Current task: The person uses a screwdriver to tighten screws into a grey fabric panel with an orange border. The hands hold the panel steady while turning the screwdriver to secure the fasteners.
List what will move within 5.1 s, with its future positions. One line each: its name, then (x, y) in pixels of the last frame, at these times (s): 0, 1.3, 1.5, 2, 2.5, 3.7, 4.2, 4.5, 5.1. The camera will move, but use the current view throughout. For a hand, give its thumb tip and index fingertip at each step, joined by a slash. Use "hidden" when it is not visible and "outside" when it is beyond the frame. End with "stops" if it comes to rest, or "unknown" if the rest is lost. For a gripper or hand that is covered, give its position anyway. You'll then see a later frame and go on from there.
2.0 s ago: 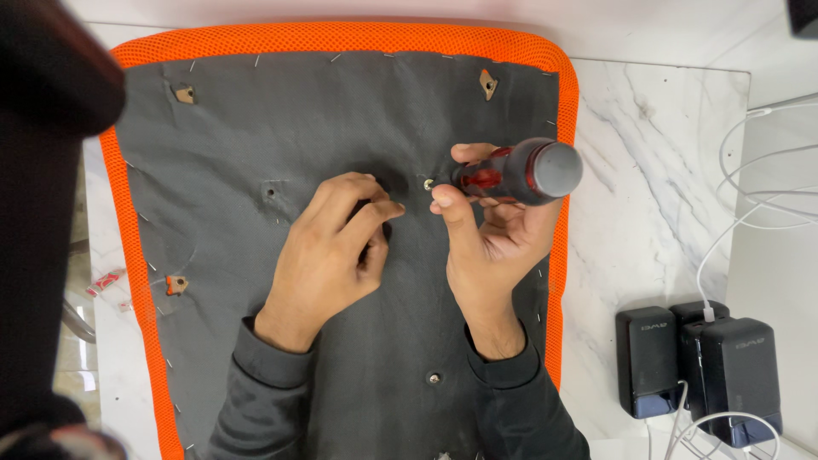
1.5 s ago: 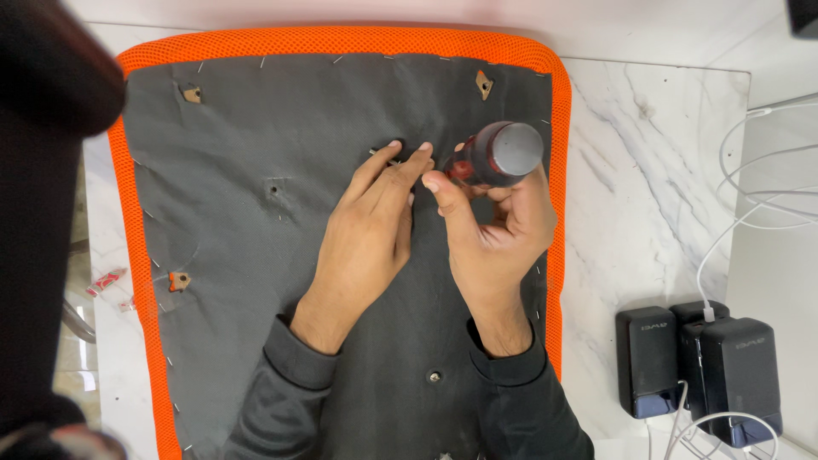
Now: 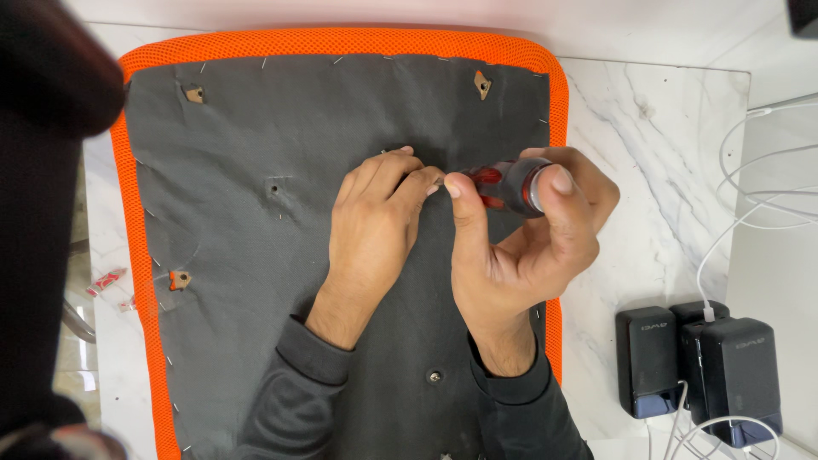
red and black screwdriver: (492, 185) (490, 176) (475, 183) (502, 170) (499, 185) (494, 186) (498, 189) (503, 178) (549, 146)
left hand: (432, 184)/(435, 175) (438, 186)/(433, 173) (439, 185)/(430, 174) (412, 194)/(435, 172) (412, 196)/(432, 173) (402, 185)/(419, 165) (419, 200)/(433, 173) (420, 198)/(429, 177) (420, 196)/(427, 177)
right hand: (446, 177)/(552, 169) (456, 181)/(561, 171) (449, 191)/(546, 169) (520, 177)/(624, 154) (489, 206)/(609, 180) (479, 213)/(607, 177) (482, 204)/(623, 187) (487, 180)/(640, 166) (569, 150)/(708, 157)

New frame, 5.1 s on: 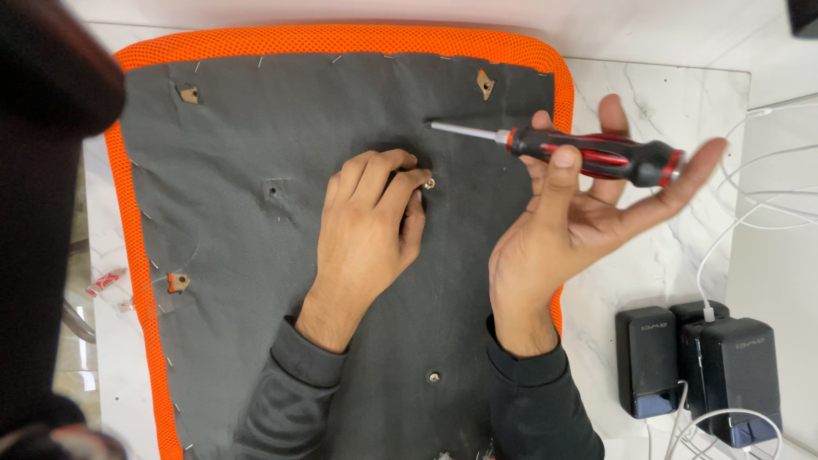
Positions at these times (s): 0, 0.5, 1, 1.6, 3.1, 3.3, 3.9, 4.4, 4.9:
red and black screwdriver: (547, 144) (453, 130) (422, 128) (407, 137) stops
right hand: (567, 149)/(705, 156) (474, 144)/(546, 120) (449, 144)/(504, 117) (450, 164)/(445, 173) (428, 192)/(440, 184) (429, 191)/(434, 181) (436, 183)/(438, 177) (437, 183)/(435, 173) (430, 191)/(436, 174)

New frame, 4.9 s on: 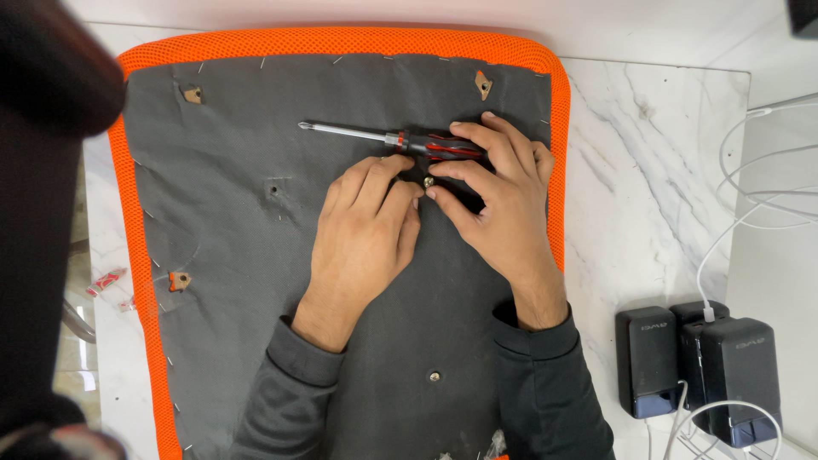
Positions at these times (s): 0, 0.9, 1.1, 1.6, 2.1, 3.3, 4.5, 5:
left hand: (412, 201)/(416, 185) (413, 200)/(417, 184) (413, 202)/(421, 165) (413, 200)/(421, 167) (412, 196)/(419, 171) (412, 204)/(423, 175) stops
right hand: (431, 192)/(438, 175) (431, 192)/(439, 176) (445, 180)/(439, 171) (448, 182)/(438, 172) (440, 182)/(439, 171) (442, 185)/(439, 173) (428, 198)/(443, 177) (435, 195)/(446, 178)

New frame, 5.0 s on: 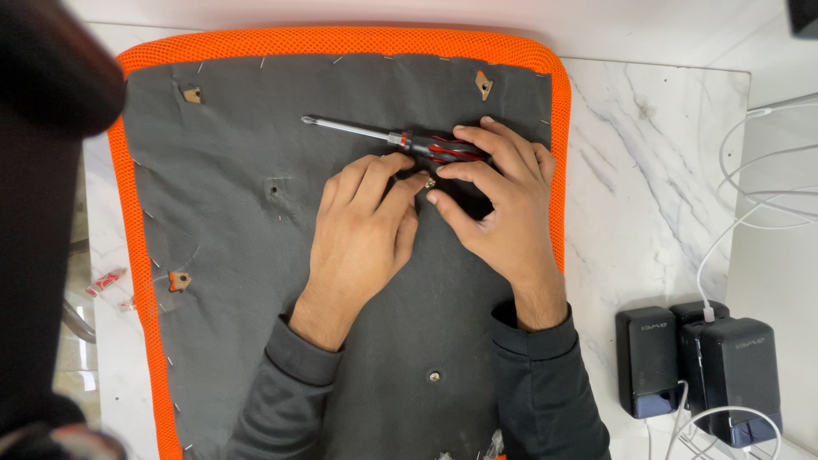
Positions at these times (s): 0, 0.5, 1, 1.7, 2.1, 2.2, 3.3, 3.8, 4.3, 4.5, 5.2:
right hand: (436, 195)/(447, 178) (432, 198)/(447, 179) (436, 194)/(446, 179) (452, 176)/(443, 170) (433, 190)/(446, 173) (442, 178)/(445, 169) (441, 186)/(449, 168) (444, 179)/(447, 167) (447, 174)/(449, 165) (434, 194)/(450, 173) (447, 176)/(448, 164)

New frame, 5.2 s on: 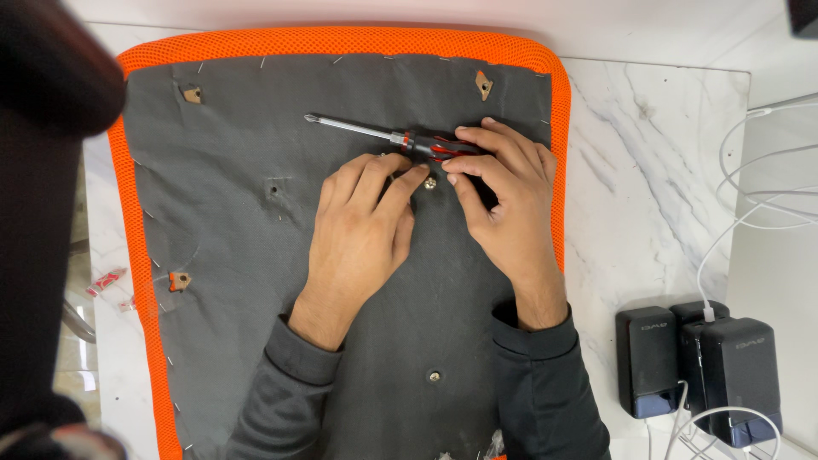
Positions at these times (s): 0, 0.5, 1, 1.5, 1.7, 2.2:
right hand: (446, 176)/(448, 164) (448, 173)/(448, 166) (441, 180)/(448, 166) (434, 191)/(450, 170) (442, 186)/(450, 168) (441, 184)/(451, 169)

